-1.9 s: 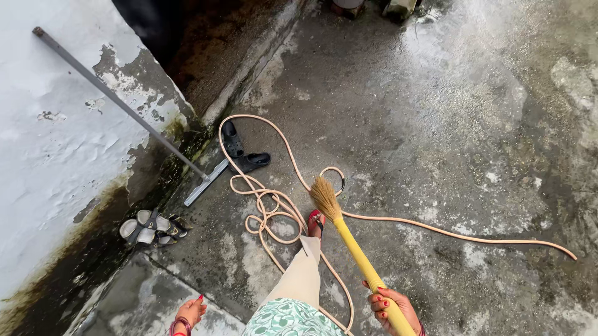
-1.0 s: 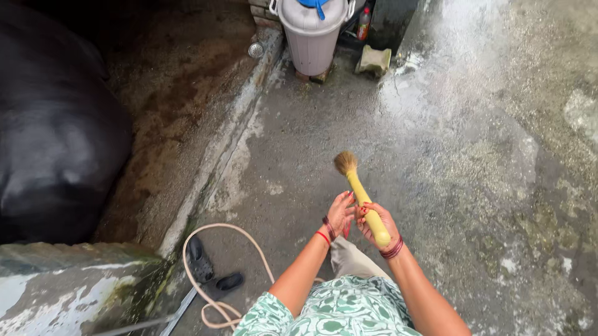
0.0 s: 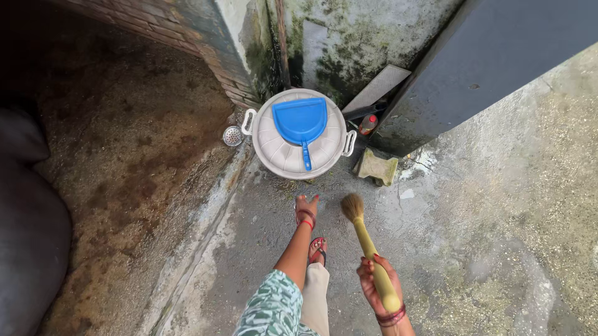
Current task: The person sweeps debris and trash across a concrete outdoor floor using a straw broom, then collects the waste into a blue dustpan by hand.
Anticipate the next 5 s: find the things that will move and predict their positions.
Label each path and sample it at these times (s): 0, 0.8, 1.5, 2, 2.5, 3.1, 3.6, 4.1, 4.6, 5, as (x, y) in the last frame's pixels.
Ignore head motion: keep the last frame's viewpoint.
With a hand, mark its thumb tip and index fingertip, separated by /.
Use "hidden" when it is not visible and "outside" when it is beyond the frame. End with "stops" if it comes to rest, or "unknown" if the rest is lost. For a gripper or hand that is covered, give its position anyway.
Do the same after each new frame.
straw broom with yellow handle: (366, 243) (365, 227) outside outside outside outside outside outside outside outside
blue plastic dustpan: (300, 122) (264, 126) outside outside outside outside outside outside outside outside
left hand: (320, 194)/(306, 193) (262, 169)/(272, 176) outside outside outside outside outside outside outside outside
right hand: (376, 259)/(366, 261) (372, 235)/(368, 239) (315, 335)/outside outside outside outside outside outside outside outside

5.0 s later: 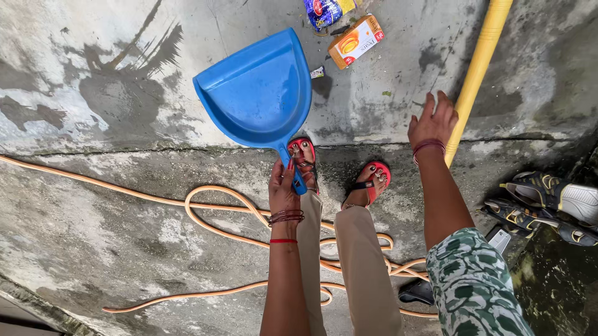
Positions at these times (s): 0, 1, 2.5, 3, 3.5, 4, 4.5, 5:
straw broom with yellow handle: (491, 33) (495, 8) (495, 8) (495, 8) (495, 8) (495, 8) (495, 8) (489, 19)
blue plastic dustpan: (256, 93) (272, 81) (247, 94) (261, 84) (270, 73) (276, 81) (288, 87) (271, 95)
orange and white soap box: (356, 41) hidden (287, 142) (293, 139) (298, 136) (326, 135) (318, 148) (309, 161)
blue and yellow wrapper: (328, 9) (328, 9) (328, 9) outside outside (297, 109) (308, 126) (298, 138)
crumpled clear plastic wrapper: hidden hidden (278, 128) (288, 124) (300, 118) (272, 137) (279, 145) (267, 149)
left hand: (290, 168)/(290, 157) (289, 148)/(289, 138) (272, 143)/(275, 147) (280, 138)/(283, 139) (283, 135)/(285, 136) (278, 143)/(290, 142) (295, 143)/(299, 159) (285, 150)/(282, 164)

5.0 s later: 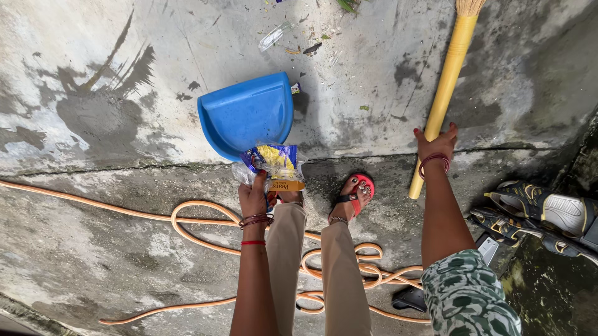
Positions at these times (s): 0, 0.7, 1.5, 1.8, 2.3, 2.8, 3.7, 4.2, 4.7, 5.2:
straw broom with yellow handle: (462, 35) (424, 63) (384, 175) (173, 60) (173, 216) (296, 290) (211, 302) (224, 310) (377, 321) (444, 94)
blue plastic dustpan: (247, 117) (232, 141) (162, 175) (57, 134) (56, 154) (99, 183) (73, 211) (91, 202) (182, 156) (247, 108)
orange and white soap box: (285, 184) (279, 213) (206, 256) (109, 215) (94, 232) (127, 249) (104, 269) (103, 271) (186, 236) (246, 180)
blue and yellow wrapper: (273, 161) (262, 200) (176, 268) (72, 216) (59, 237) (108, 255) (81, 281) (77, 284) (172, 238) (244, 167)
crumpled clear plastic wrapper: (244, 172) (241, 199) (157, 224) (51, 183) (43, 197) (81, 219) (57, 245) (68, 236) (159, 193) (223, 148)
pile of leaves, paper scraps and dirt: (348, 5) (348, 5) (348, 5) (348, 5) (348, 5) (348, 5) (348, 5) outside outside outside
left hand: (262, 171)/(261, 185) (252, 198)/(254, 209) (181, 228)/(179, 239) (79, 190)/(75, 196) (69, 207)/(70, 208) (107, 229)/(99, 227) (83, 253)/(76, 250) (91, 245)/(90, 244) (179, 207)/(178, 194) (236, 158)/(234, 158)
right hand: (416, 134)/(449, 125) (430, 162)/(447, 148) (381, 299)/(402, 270) (177, 184)/(197, 156) (144, 305)/(179, 271) outside/(273, 320) (147, 333)/(164, 322) outside outside (403, 204)/(412, 202)

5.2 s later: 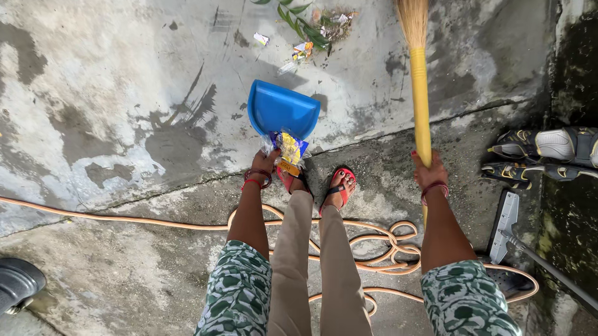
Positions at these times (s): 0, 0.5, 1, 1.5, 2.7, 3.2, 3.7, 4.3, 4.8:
straw broom with yellow handle: (419, 65) (394, 102) (376, 109) (370, 164) (400, 145) (396, 146) (439, 172) (429, 124) (383, 174)
blue plastic dustpan: (283, 112) (277, 99) (288, 75) (268, 82) (272, 105) (286, 101) (284, 110) (286, 112) (272, 129)
orange and white soap box: (289, 167) (268, 148) (278, 123) (286, 125) (276, 150) (279, 150) (272, 162) (286, 166) (283, 177)
blue and yellow wrapper: (289, 147) (272, 133) (283, 107) (289, 109) (277, 134) (282, 134) (277, 146) (288, 149) (282, 162)
crumpled clear plastic wrapper: (269, 145) (253, 132) (265, 100) (268, 104) (258, 135) (263, 135) (259, 145) (269, 150) (265, 164)
pile of leaves, paper scraps and dirt: (313, 30) hidden hidden hidden (271, 104) (286, 100) (282, 110) (281, 116) (269, 133)
left hand: (280, 149)/(277, 152) (263, 135)/(262, 135) (278, 107)/(270, 107) (280, 111)/(276, 108) (265, 140)/(265, 135) (273, 138)/(271, 138) (268, 150)/(267, 148) (278, 154)/(277, 152) (274, 167)/(271, 167)
right hand: (414, 157)/(421, 157) (387, 147)/(393, 149) (393, 165)/(396, 165) (401, 212)/(413, 210) (432, 138)/(436, 134) (434, 202)/(444, 198) (444, 233)/(448, 238) (450, 192)/(459, 191) (429, 222)/(445, 222)

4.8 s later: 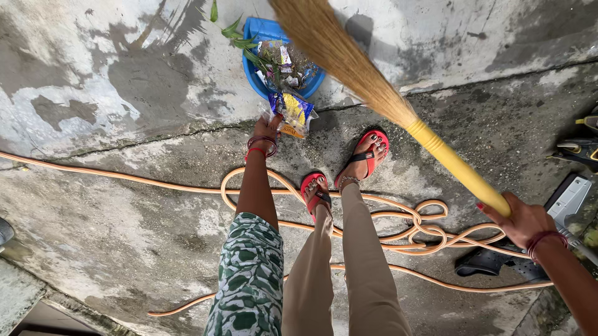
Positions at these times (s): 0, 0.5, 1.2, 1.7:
straw broom with yellow handle: (426, 136) (532, 167) (452, 92) (471, 204)
blue plastic dustpan: (282, 61) (284, 88) (285, 101) (277, 117)
orange and white soap box: (292, 129) (275, 153) (297, 162) (295, 177)
blue and yellow wrapper: (292, 108) (280, 135) (294, 144) (292, 158)
crumpled clear plastic wrapper: (269, 110) (257, 131) (273, 148) (269, 166)
pile of leaves, paper scraps and dirt: (279, 64) (279, 91) (280, 105) (271, 121)
left hand: (282, 115)/(277, 114) (272, 139)/(268, 143) (285, 151)/(282, 148) (282, 168)/(281, 166)
right hand: (483, 207)/(499, 206) (501, 250)/(497, 256) (489, 190)/(510, 188) (506, 299)/(514, 289)

